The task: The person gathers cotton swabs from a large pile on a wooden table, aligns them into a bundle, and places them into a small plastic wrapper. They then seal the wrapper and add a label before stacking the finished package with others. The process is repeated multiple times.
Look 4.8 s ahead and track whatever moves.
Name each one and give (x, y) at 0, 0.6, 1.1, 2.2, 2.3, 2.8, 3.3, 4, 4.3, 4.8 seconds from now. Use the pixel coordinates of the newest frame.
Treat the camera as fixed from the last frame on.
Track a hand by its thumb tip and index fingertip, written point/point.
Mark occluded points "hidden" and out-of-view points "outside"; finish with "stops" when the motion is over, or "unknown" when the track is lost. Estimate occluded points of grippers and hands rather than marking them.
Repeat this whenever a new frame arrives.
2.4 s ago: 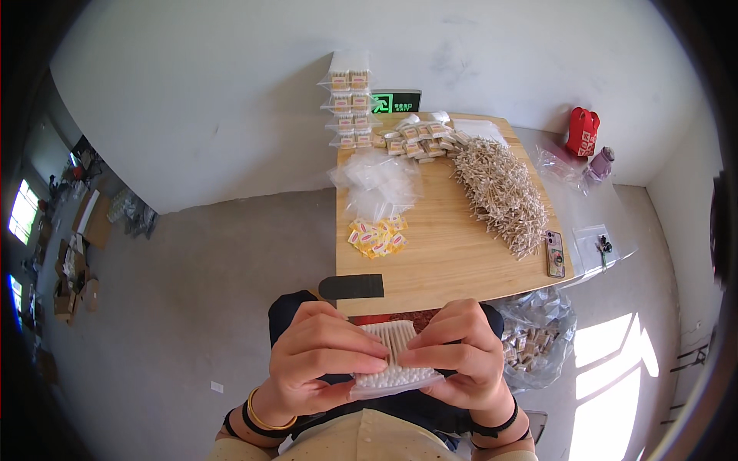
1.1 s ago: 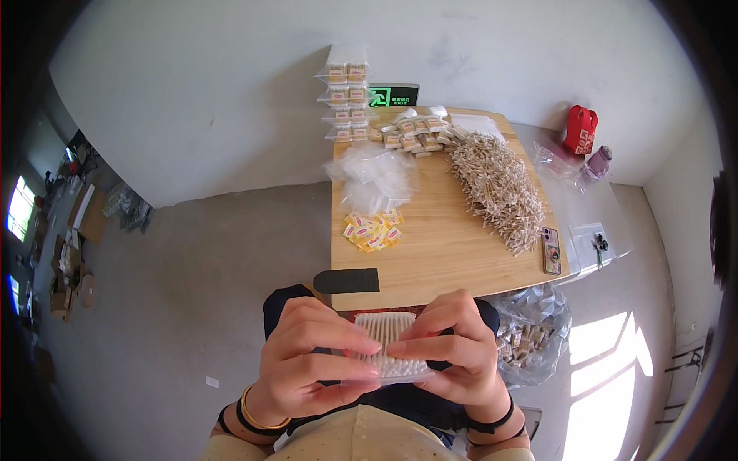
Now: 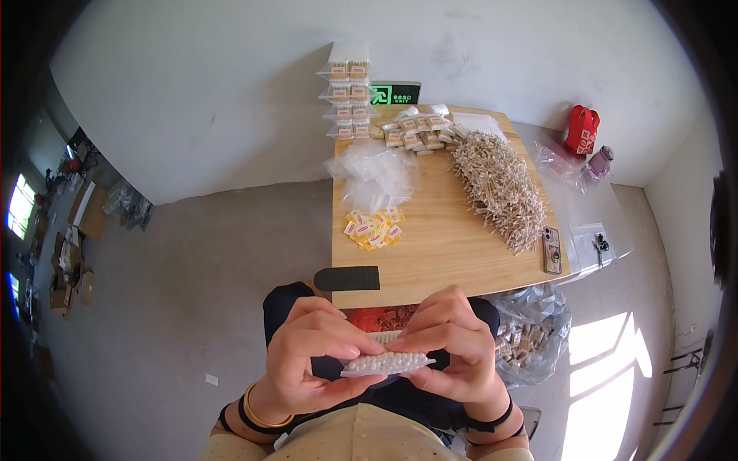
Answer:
labeled pack of cotton swabs: (386, 357) (388, 357) (393, 364) (394, 354) (394, 351) (390, 349) (392, 354) (388, 352) (396, 349) (386, 325)
left hand: (385, 373)/(352, 349) (387, 370)/(355, 356) (388, 381)/(354, 359) (384, 369)/(346, 324) (383, 364)/(346, 320) (384, 359)/(355, 320) (383, 366)/(353, 314) (387, 362)/(361, 324) (396, 365)/(371, 315) (389, 318)/(366, 271)
right hand: (398, 369)/(394, 345) (395, 373)/(394, 342) (401, 382)/(399, 361) (398, 368)/(400, 345) (399, 366)/(400, 343) (400, 365)/(402, 328) (408, 369)/(409, 346) (405, 362)/(415, 336) (408, 357)/(418, 337) (400, 319)/(402, 297)

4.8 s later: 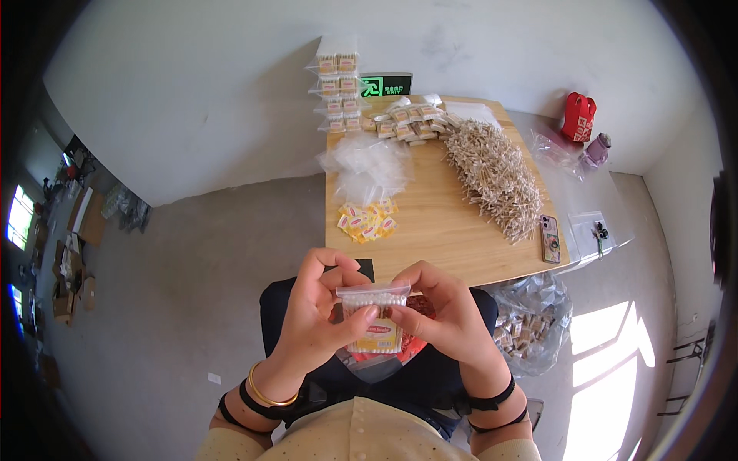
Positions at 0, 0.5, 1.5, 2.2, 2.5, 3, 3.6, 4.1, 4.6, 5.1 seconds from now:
labeled pack of cotton swabs: (374, 319) (390, 297) (363, 301) (373, 350) (383, 343) (385, 352) (388, 347) (375, 327) (367, 275) (360, 275)
left hand: (376, 312)/(352, 264) (392, 324)/(371, 272) (353, 313)/(301, 262) (377, 380)/(347, 340) (369, 363)/(357, 340) (367, 367)/(368, 355) (377, 376)/(364, 329) (372, 337)/(363, 300) (353, 270)/(354, 254) (357, 270)/(360, 256)
right hand: (388, 312)/(390, 290) (407, 285)/(407, 269) (391, 312)/(386, 306) (397, 358)/(382, 334) (394, 364)/(386, 336) (390, 376)/(381, 353) (394, 372)/(385, 349) (387, 349)/(388, 298) (391, 262)/(401, 276) (385, 252)/(398, 274)

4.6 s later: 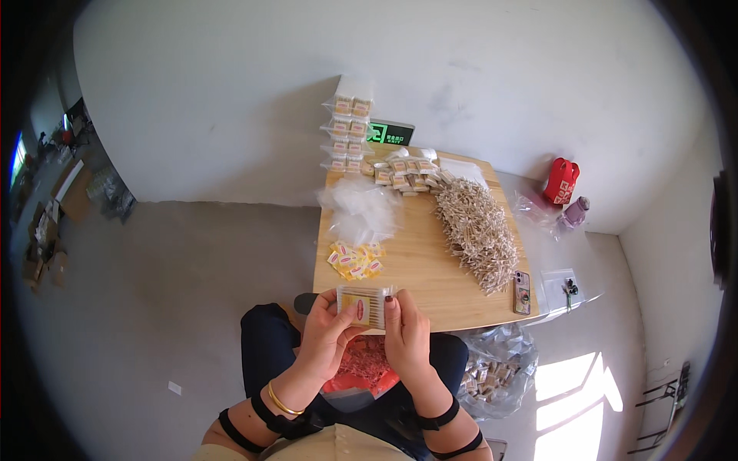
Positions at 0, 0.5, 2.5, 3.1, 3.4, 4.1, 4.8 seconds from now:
labeled pack of cotton swabs: (363, 309) (353, 307) (406, 311) (423, 305) stops
left hand: (353, 302)/(352, 288) (355, 303)/(356, 291) (386, 315)/(396, 304) (358, 321)/(360, 320) (355, 324)/(355, 321) (366, 326)/(365, 322) (362, 324)/(361, 321)
right hand: (388, 299)/(394, 313) (382, 290)/(390, 311) (420, 290)/(399, 295) (424, 296)/(430, 303) (412, 296)/(418, 303) (418, 289)/(426, 302) (418, 296)/(425, 308)

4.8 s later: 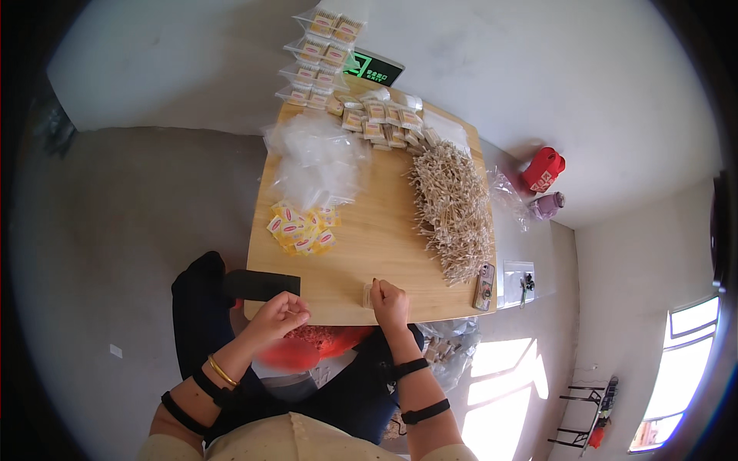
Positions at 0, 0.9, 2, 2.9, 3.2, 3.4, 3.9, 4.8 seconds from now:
labeled pack of cotton swabs: (372, 295) (373, 318) (371, 304) (342, 121) (344, 116) (352, 114) stops
left hand: (306, 317)/(304, 310) (372, 343)/(354, 291) (362, 329)/(355, 299) (341, 119)/(330, 119) (340, 114)/(332, 109) (345, 156)/(338, 147) (364, 177)/(364, 165) (351, 218)/(348, 216)
right hand: (374, 281)/(380, 297) (399, 319)/(387, 323) (394, 306)/(383, 291) (357, 285)/(360, 282) (356, 286)/(359, 283) (358, 286)/(361, 283) (358, 279)/(362, 277) (362, 271)/(367, 264)

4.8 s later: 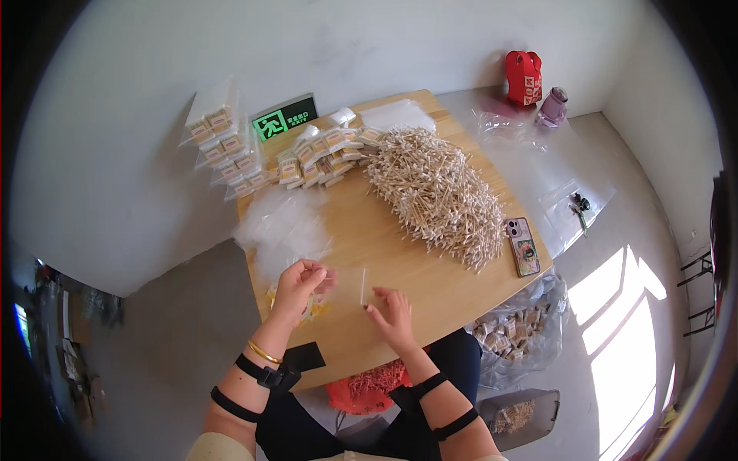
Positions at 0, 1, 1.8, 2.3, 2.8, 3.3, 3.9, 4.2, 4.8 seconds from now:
small empty clear plastic bag: (348, 285) (291, 390) (277, 413) (253, 382) (263, 369) (269, 367) (273, 365) (269, 365) (263, 371)
left hand: (322, 272)/(321, 269) (302, 391)/(298, 383) (302, 416)/(283, 391) (274, 388)/(260, 368) (280, 379)/(270, 350) (288, 378)/(274, 345) (292, 373)/(280, 348) (291, 376)/(274, 344) (326, 391)/(313, 363)
right hand: (367, 308)/(372, 298) (312, 384)/(320, 380) (308, 403)/(311, 402) (318, 383)/(320, 381) (326, 376)/(325, 377) (322, 378)/(323, 378) (323, 375)/(323, 376) (361, 337)/(360, 333) (467, 241)/(503, 223)

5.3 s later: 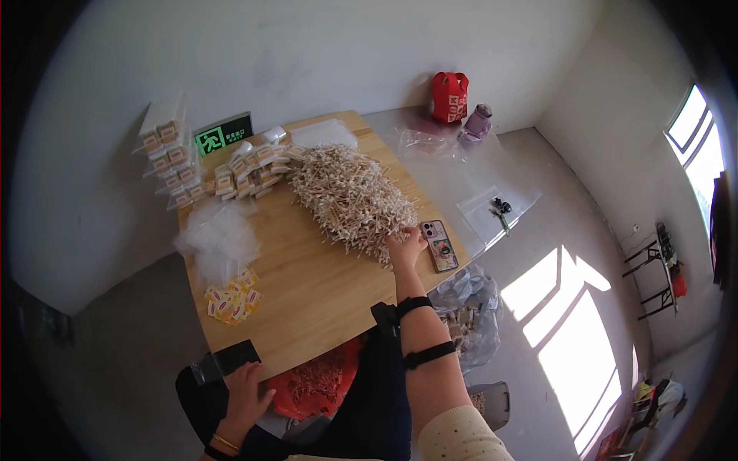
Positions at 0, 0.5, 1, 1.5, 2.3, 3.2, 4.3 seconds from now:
small bunch of loose cotton swabs: (398, 236) (388, 248) (352, 263) (333, 262) stops
left hand: (274, 394)/(262, 369) (280, 394)/(270, 372) (286, 385)/(280, 363) outside unknown
right hand: (389, 236)/(410, 229) (379, 246)/(386, 247) (340, 266)/(348, 262) (369, 284)/(372, 274) (355, 285)/(353, 280) (345, 288)/(344, 276) (343, 221)/(337, 207)

